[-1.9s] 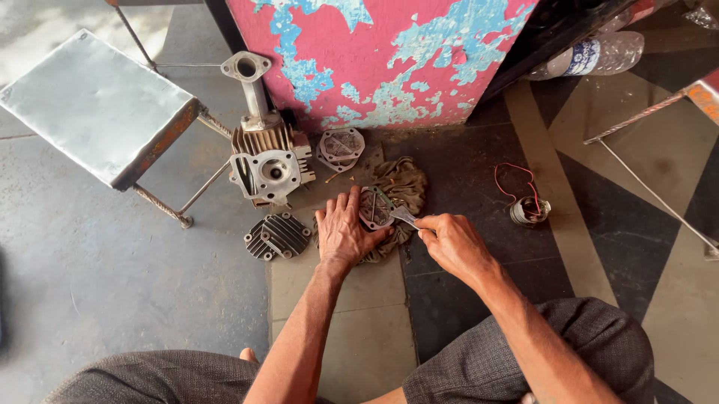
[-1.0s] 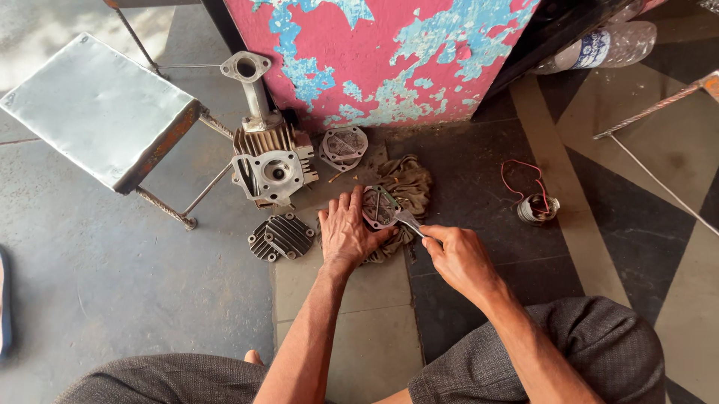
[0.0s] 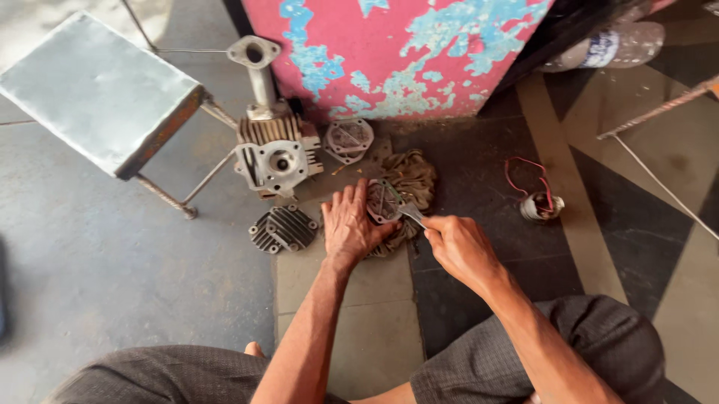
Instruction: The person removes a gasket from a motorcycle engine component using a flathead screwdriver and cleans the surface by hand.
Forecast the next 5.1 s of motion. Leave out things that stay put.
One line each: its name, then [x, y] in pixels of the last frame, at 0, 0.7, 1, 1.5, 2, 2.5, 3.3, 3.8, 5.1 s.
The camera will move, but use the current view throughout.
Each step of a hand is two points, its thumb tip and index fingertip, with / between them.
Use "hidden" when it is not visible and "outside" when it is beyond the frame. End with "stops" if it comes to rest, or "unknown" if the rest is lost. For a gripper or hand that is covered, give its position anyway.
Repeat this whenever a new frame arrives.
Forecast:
flat metal scraper tool: [418, 218] [419, 219] [419, 215] [419, 208] [433, 211] [417, 214] [408, 209] [414, 214] [423, 208]
right hand: [430, 230]/[426, 220] [430, 228]/[426, 217] [428, 226]/[425, 216] [431, 220]/[425, 207] [445, 225]/[442, 209] [425, 227]/[425, 217] [416, 219]/[418, 212] [422, 228]/[423, 219] [429, 222]/[430, 213]

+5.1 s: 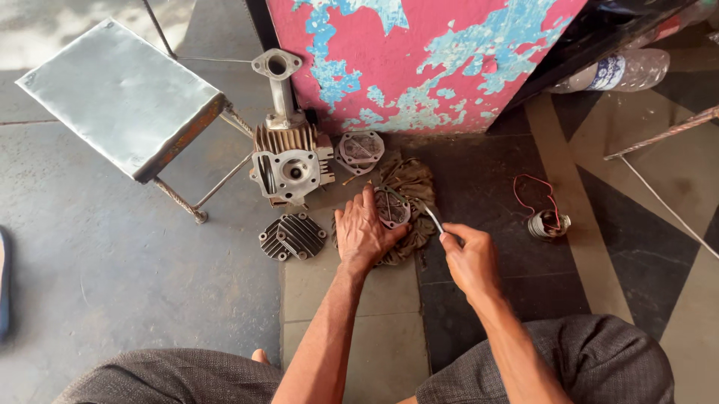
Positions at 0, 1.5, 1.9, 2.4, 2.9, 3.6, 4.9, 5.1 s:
flat metal scraper tool: [435, 221] [419, 216] [421, 219] [418, 213] [408, 213] [416, 211] [424, 231] [423, 231]
right hand: [440, 234]/[440, 226] [430, 229]/[428, 220] [434, 232]/[432, 223] [427, 227]/[425, 219] [414, 223]/[416, 218] [417, 225]/[420, 215] [430, 250]/[426, 233] [429, 248]/[427, 231]

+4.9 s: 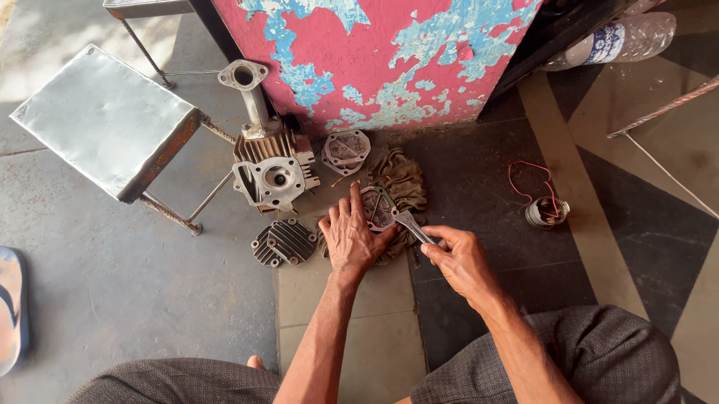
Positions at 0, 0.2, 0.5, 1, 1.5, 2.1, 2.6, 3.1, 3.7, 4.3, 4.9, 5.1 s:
flat metal scraper tool: [417, 230] [416, 230] [415, 225] [410, 220] [411, 217] [414, 226] [411, 223] [410, 217] [410, 221] [408, 220] stops
right hand: [424, 249]/[420, 232] [422, 247]/[421, 230] [422, 238]/[421, 223] [419, 232]/[417, 219] [423, 228]/[421, 217] [422, 240]/[422, 226] [422, 233]/[421, 223] [423, 233]/[422, 223] [420, 235]/[419, 225] [416, 233]/[414, 226] [416, 231]/[414, 223] [412, 229]/[412, 219]

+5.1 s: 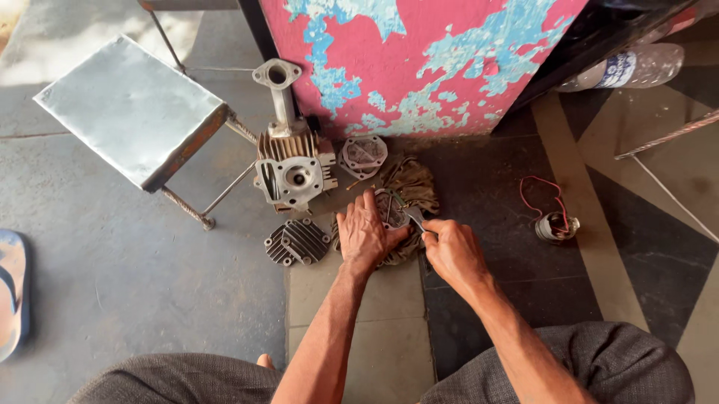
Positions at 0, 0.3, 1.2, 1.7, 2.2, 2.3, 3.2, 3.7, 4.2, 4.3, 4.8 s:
flat metal scraper tool: [419, 220] [417, 217] [426, 209] [433, 233] [427, 235] [426, 234] [422, 233] stops
right hand: [426, 233]/[425, 223] [421, 230]/[423, 222] [427, 223]/[430, 212] [438, 251]/[438, 235] [434, 249]/[432, 237] stops

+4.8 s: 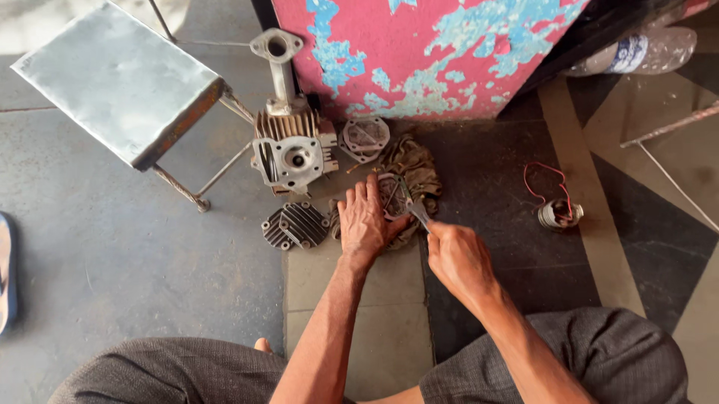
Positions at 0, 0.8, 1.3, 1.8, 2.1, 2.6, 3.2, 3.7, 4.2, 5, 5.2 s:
right hand: [433, 235]/[431, 225] [427, 230]/[426, 220] [426, 227]/[425, 219] [417, 222]/[418, 216] [416, 222]/[415, 221] [423, 220]/[423, 209] [435, 244]/[434, 229] [433, 239]/[432, 226] [433, 233]/[430, 223] [440, 225]/[442, 211] [442, 240]/[441, 228]

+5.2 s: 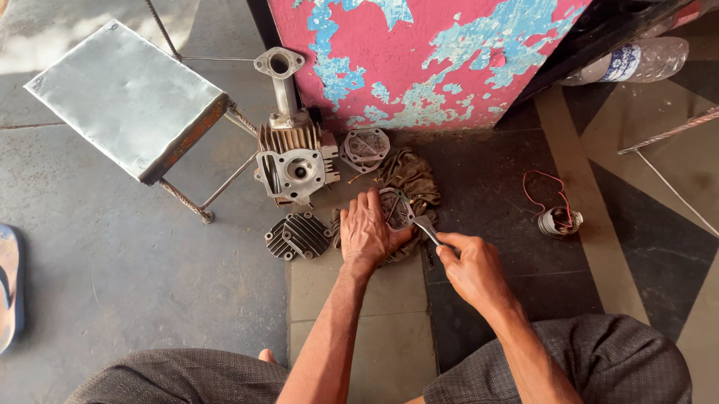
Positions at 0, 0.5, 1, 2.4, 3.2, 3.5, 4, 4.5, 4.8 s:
flat metal scraper tool: [430, 231] [422, 223] [422, 224] [419, 224] [418, 226] [418, 226] [417, 217] [414, 213] [411, 213]
right hand: [440, 248]/[439, 237] [433, 240]/[431, 229] [433, 238]/[432, 230] [428, 238]/[427, 230] [425, 244]/[425, 232] [427, 244]/[426, 234] [428, 239]/[424, 228] [424, 232]/[422, 218] [415, 219]/[417, 208]

